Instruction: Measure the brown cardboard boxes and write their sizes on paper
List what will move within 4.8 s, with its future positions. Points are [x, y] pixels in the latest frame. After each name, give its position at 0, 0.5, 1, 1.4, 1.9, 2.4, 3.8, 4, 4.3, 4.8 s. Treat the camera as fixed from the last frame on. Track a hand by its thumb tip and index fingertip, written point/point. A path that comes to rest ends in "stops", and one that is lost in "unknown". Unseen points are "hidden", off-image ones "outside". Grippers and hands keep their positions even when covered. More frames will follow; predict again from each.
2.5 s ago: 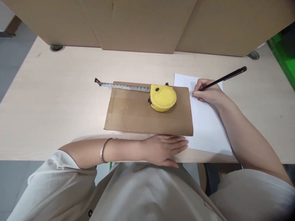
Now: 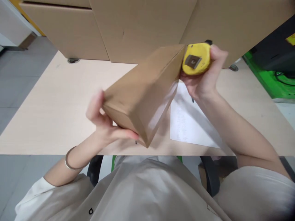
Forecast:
small brown cardboard box: [144, 93] [161, 111] [161, 109] [161, 109] [161, 109] [161, 109] [161, 114] [159, 114] stops
yellow tape measure: [197, 59] [175, 75] [196, 47] [183, 53] [197, 57] [184, 61] [194, 76] [177, 80] [167, 83] [166, 82]
right hand: [207, 44]/[182, 52] [181, 66]/[164, 68] [197, 41]/[174, 42] [165, 46]/[164, 63] [177, 52]/[176, 69] [165, 58]/[168, 72] [179, 68]/[178, 76] [160, 77]/[162, 82] [150, 85]/[156, 87] [149, 83]/[155, 87]

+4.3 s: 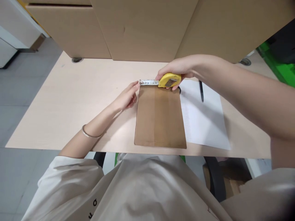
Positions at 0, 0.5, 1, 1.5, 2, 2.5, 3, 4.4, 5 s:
small brown cardboard box: [160, 115] [160, 115] [160, 115] [160, 115] [160, 115] [160, 113] [146, 102] [152, 105] [152, 105]
yellow tape measure: [170, 80] [169, 79] [193, 78] [193, 83] [195, 82] [190, 82] [210, 93] [173, 83] [147, 80]
left hand: [143, 84]/[143, 84] [144, 84]/[146, 82] [144, 84]/[144, 82] [142, 84]/[144, 82] [128, 75]/[129, 80] [142, 147]/[134, 127] [109, 98]/[105, 94] [124, 83]/[127, 85] [120, 75]/[121, 83]
right hand: [151, 82]/[158, 85] [151, 80]/[157, 84] [177, 76]/[179, 83] [176, 80]/[181, 89] [182, 78]/[180, 87] [182, 75]/[178, 84] [195, 82]/[192, 93] [154, 82]/[159, 84] [128, 80]/[137, 84]

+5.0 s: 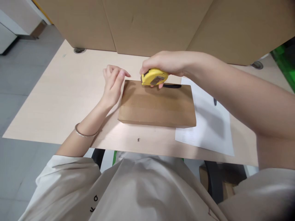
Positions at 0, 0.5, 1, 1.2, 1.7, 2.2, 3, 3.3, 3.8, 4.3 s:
yellow tape measure: [154, 77] [164, 69] [213, 86] [209, 87] [208, 88] [197, 88] [180, 89] stops
black pen: [215, 100] [215, 100] [215, 100] [215, 100] [215, 100] [215, 100] [214, 90] [214, 88] [239, 89] [230, 87]
left hand: [126, 69]/[126, 78] [119, 68]/[122, 77] [124, 80]/[121, 86] [126, 80]/[127, 82] [129, 78]/[132, 85] [127, 79]/[127, 78] [158, 126]/[176, 129] [164, 131]/[177, 134] [183, 161]/[190, 139] [185, 162]/[190, 141]
right hand: [134, 75]/[144, 80] [145, 65]/[151, 73] [196, 79]/[196, 90] [190, 82]/[193, 93] [189, 84]/[191, 93] unknown

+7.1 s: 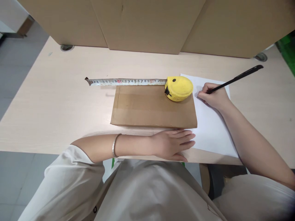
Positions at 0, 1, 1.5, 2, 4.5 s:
small brown cardboard box: [154, 106] [154, 106] [154, 106] [146, 93] [157, 105]
yellow tape measure: [179, 88] [177, 88] [212, 87] [227, 58] [249, 54]
black pen: [233, 80] [217, 91] stops
left hand: [187, 163]/[192, 142] [189, 171]/[192, 154] [105, 92]/[111, 99] [105, 111]/[93, 61] [153, 38]/[141, 50]
right hand: [198, 95]/[207, 95] [167, 101]/[170, 77] [204, 78]/[196, 86] [238, 29]/[211, 51] [217, 36]/[221, 58]

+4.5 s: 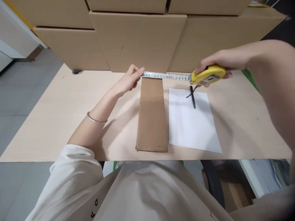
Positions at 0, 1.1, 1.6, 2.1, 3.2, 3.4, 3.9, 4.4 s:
small brown cardboard box: [152, 113] [139, 110] [147, 114] [153, 117] stops
yellow tape measure: [208, 76] hidden [193, 79] [172, 83] [161, 87] [180, 87] [179, 89] [182, 89]
left hand: [145, 67]/[138, 74] [143, 87]/[137, 72] unknown

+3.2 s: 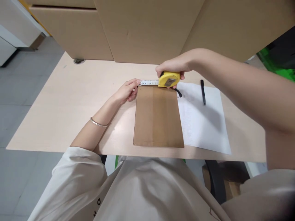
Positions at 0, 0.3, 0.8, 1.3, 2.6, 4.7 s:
small brown cardboard box: [158, 115] [158, 115] [158, 115] [158, 115] [156, 107] [157, 108]
yellow tape measure: [169, 79] [190, 80] [189, 83] [192, 83] [212, 120] [206, 91]
left hand: [143, 80]/[142, 85] [141, 82]/[142, 85] [142, 80]/[142, 85] [131, 126]/[125, 103] [124, 80]/[132, 86] [130, 88]/[134, 88]
right hand: [156, 78]/[163, 86] [172, 78]/[178, 86] [170, 84]/[178, 89] [180, 77]/[178, 88] [188, 110]/[194, 122] [186, 74]/[191, 85]

